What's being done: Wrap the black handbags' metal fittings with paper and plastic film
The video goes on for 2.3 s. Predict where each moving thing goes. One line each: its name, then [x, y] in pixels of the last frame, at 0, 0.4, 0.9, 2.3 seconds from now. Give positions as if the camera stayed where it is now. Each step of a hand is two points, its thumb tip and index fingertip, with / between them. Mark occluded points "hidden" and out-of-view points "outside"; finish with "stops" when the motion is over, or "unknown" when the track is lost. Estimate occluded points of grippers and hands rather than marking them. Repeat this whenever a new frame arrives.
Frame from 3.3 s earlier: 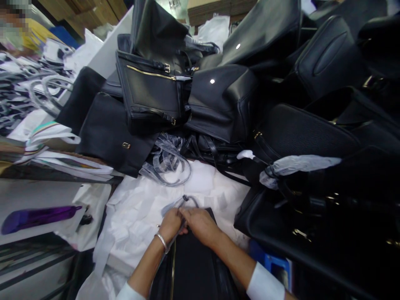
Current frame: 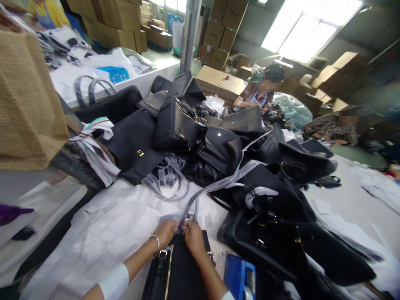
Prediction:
black handbag with gold zipper: [179, 271] [183, 268] [185, 268] [182, 279]
left hand: [175, 229]/[176, 234] [178, 231]/[177, 232] [189, 223]/[193, 221] [188, 232]/[190, 231]
right hand: [186, 228]/[182, 228] [193, 224]/[193, 226] [200, 224]/[198, 228] [197, 227]/[198, 229]

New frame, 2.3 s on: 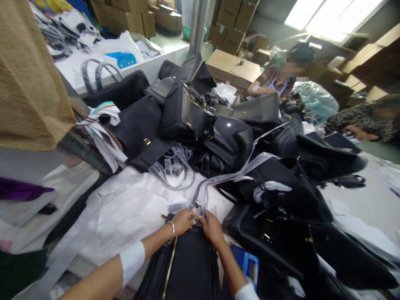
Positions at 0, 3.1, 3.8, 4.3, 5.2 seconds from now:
black handbag with gold zipper: [186, 262] [206, 298] outside outside outside
plastic-wrapped bag strap: [212, 181] [222, 190] stops
white wrapping paper sheet: hidden [207, 234] [158, 278] [146, 262] [182, 272]
left hand: [193, 221]/[195, 220] outside [162, 262]/[165, 249] [152, 245]/[150, 239] [191, 268]/[197, 256]
right hand: [202, 216]/[203, 219] [231, 227]/[228, 229] [203, 251]/[203, 263] [189, 286]/[174, 273] [190, 276]/[199, 255]

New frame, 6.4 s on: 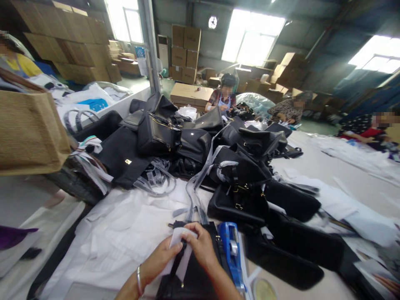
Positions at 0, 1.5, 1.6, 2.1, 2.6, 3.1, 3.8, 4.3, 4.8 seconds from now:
black handbag with gold zipper: [195, 267] hidden hidden [203, 279] [205, 269] [204, 265] [200, 266] [201, 269] [203, 272]
white wrapping paper sheet: [181, 246] hidden hidden [189, 257] [189, 252] [188, 250] [185, 246] [187, 247] [190, 249]

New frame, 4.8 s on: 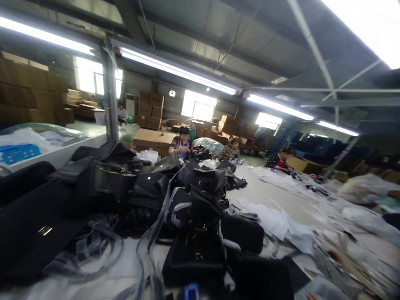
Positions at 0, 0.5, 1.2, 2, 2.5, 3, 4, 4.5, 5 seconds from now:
left hand: [156, 264]/[163, 266] outside outside outside outside outside outside outside outside
right hand: [157, 297]/[157, 286] outside outside outside outside outside outside outside outside

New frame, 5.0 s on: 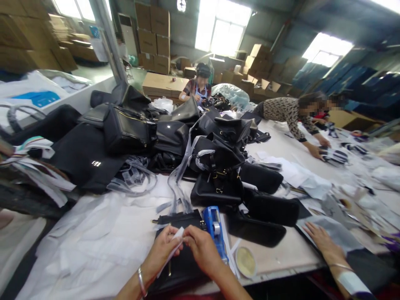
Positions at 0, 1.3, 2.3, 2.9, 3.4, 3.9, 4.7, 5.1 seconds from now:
white wrapping paper sheet: [174, 243] [168, 247] [161, 244] [168, 244] [172, 244] [172, 245] [168, 245] [169, 245]
left hand: [182, 235]/[180, 236] [176, 234]/[176, 235] [162, 241]/[170, 237] [172, 241]/[174, 239] [176, 252]/[173, 255] [175, 252]/[172, 257] [172, 246]/[171, 256] [172, 249]/[172, 257]
right hand: [186, 238]/[184, 245] [174, 229]/[174, 230] [164, 247]/[166, 247] [173, 243]/[171, 242] [176, 244]/[177, 245] [225, 250]/[225, 256] [226, 271]/[227, 280] [174, 248]/[169, 255]

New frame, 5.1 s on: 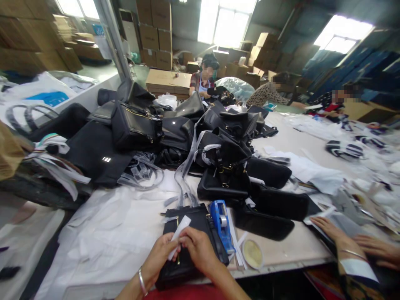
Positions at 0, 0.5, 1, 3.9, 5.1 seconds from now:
white wrapping paper sheet: [179, 235] [173, 236] [170, 237] [165, 235] [165, 235]
white wrapping paper sheet: hidden hidden hidden [159, 184] [197, 231]
left hand: [182, 239]/[182, 246] [174, 237]/[177, 242] [172, 236]/[176, 238] [153, 192]/[158, 186] [200, 230]/[200, 223]
right hand: [184, 237]/[179, 244] [181, 235]/[184, 224] [183, 233]/[177, 224] [209, 222]/[202, 222] [215, 238]/[216, 237]

